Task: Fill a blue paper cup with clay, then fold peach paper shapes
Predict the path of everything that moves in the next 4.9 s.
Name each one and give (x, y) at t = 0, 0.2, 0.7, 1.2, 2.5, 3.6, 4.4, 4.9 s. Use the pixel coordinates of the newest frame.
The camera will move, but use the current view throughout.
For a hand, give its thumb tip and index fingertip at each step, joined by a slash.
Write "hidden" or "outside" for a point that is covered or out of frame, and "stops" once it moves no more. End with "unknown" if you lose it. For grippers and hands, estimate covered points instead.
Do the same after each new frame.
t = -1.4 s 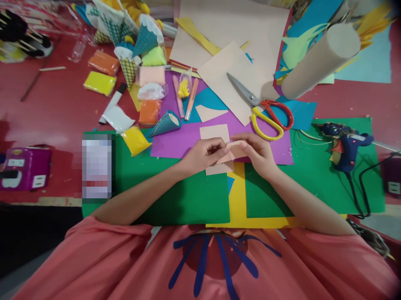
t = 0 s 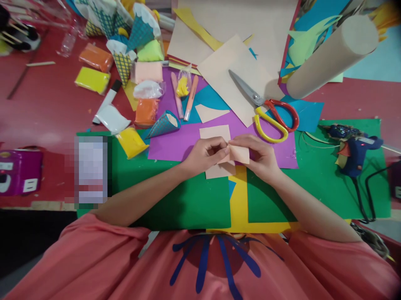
small folded peach paper: (237, 154) (237, 154) (235, 151) (233, 149) (240, 146) (233, 146) (234, 152) (231, 151)
left hand: (236, 149)/(221, 157) (235, 148)/(221, 156) (233, 145)/(222, 153) (228, 140)/(227, 143) (227, 147)/(235, 141) (231, 154)/(226, 155) (236, 161)/(231, 165) (232, 146)/(232, 161)
right hand: (233, 156)/(226, 144) (234, 156)/(225, 143) (234, 156)/(224, 139) (235, 157)/(223, 138) (233, 153)/(234, 138) (232, 152)/(234, 149) (230, 156)/(232, 161) (234, 151)/(232, 158)

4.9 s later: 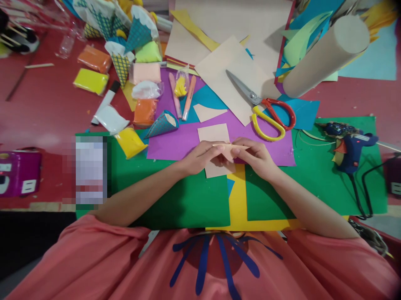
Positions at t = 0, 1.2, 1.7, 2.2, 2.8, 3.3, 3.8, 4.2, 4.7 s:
small folded peach paper: (229, 149) (229, 147) (229, 143) (227, 144) (229, 147) (228, 159) (232, 141) (233, 145) (234, 145)
left hand: (229, 144)/(230, 160) (232, 147)/(224, 145) (232, 147)/(216, 145) (230, 146)/(221, 132) (223, 142)/(226, 147) (237, 155)/(227, 153) (229, 144)/(216, 142) (234, 150)/(221, 147) (229, 146)/(223, 145)
right hand: (232, 149)/(230, 157) (233, 146)/(235, 147) (233, 147)/(241, 141) (229, 147)/(234, 152) (232, 145)/(234, 148) (230, 150)/(231, 157) (231, 152)/(236, 137) (236, 148)/(231, 142) (234, 146)/(237, 147)

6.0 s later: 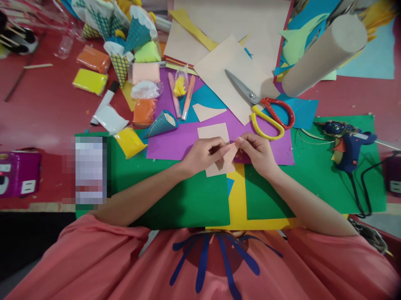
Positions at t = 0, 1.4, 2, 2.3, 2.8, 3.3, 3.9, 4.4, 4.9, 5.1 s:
small folded peach paper: (230, 153) (230, 145) (226, 136) (224, 134) (215, 111) stops
peach paper piece with slanted edge: (214, 133) (214, 133) (214, 133) (214, 133) (214, 133) (213, 152) (214, 159) (214, 165) (216, 169) (216, 170)
left hand: (234, 147)/(222, 156) (231, 146)/(219, 157) (228, 138)/(225, 142) (224, 133)/(217, 138) (206, 113)/(200, 101) (210, 118)/(211, 120) (223, 184)/(229, 167) (222, 177)/(220, 180) (218, 174)/(213, 183) (216, 175)/(211, 188)
right hand: (236, 139)/(238, 149) (229, 151)/(232, 153) (234, 144)/(233, 148) (236, 142)/(234, 150) (225, 157)/(222, 154) (214, 180)/(209, 159) (239, 173)/(226, 169) (246, 198)/(232, 189) (238, 191)/(224, 179) (239, 192)/(227, 179)

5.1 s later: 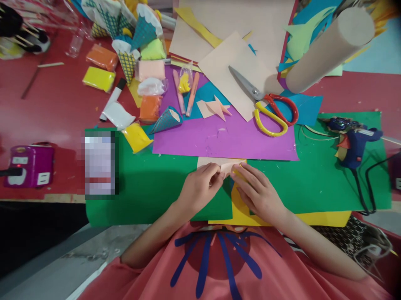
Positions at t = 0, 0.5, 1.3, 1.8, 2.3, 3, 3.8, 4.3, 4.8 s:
peach paper piece with slanted edge: (219, 165) (209, 152) (218, 157) (216, 155) stops
left hand: (219, 170)/(214, 183) (217, 165)/(218, 167) (224, 163)/(216, 171) (224, 168)/(229, 159) (231, 182)/(231, 161) (227, 177)/(228, 157) stops
right hand: (242, 187)/(229, 174) (243, 183)/(234, 171) (238, 177)/(226, 163) (234, 178)/(225, 162) (240, 183)/(227, 163) (236, 177)/(229, 158) stops

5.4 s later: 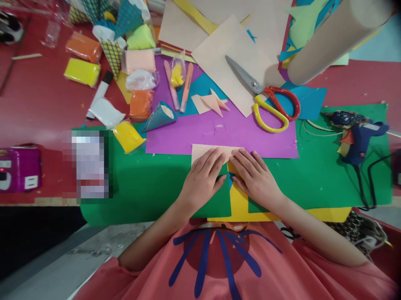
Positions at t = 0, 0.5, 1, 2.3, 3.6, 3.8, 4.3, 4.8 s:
peach paper piece with slanted edge: (212, 153) (213, 154) (214, 153) (215, 154) (227, 137) (223, 133) (226, 129) (229, 131)
left hand: (225, 175)/(226, 154) (225, 175)/(227, 154) (214, 171)/(227, 154) (210, 172)/(223, 157) (230, 127)/(225, 135) (222, 122)/(224, 125) (229, 137)/(230, 131) (228, 139)/(225, 128)
right hand: (233, 176)/(229, 158) (234, 176)/(228, 156) (235, 173)/(231, 152) (245, 163)/(244, 150) (239, 122)/(245, 123) (230, 131)/(240, 129) (237, 135)/(237, 127) (236, 135)/(237, 124)

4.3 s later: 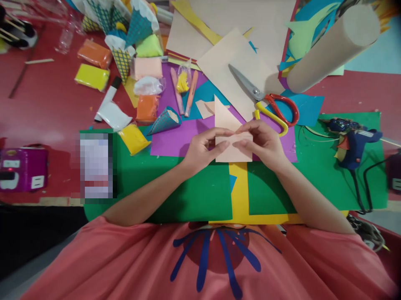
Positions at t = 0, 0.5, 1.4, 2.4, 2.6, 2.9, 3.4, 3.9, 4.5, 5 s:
peach paper piece with slanted edge: (229, 133) (232, 135) (233, 146) (230, 148) (230, 148) (230, 149) (232, 146) (232, 147) (229, 153) (229, 149)
left hand: (232, 142)/(233, 136) (231, 143)/(228, 132) (231, 144)/(231, 135) (229, 137)/(231, 136) (230, 137)/(231, 137) (232, 139)/(232, 139) (231, 137)/(224, 138) (231, 137)/(226, 141) (236, 142)/(229, 146) (231, 134)/(225, 142)
right hand: (239, 139)/(240, 132) (238, 140)/(239, 128) (241, 141)/(240, 138) (237, 138)/(236, 138) (237, 138)/(236, 139) (235, 139)/(235, 142) (239, 135)/(239, 140) (238, 138)/(238, 140) (236, 139)/(236, 145) (237, 136)/(239, 142)

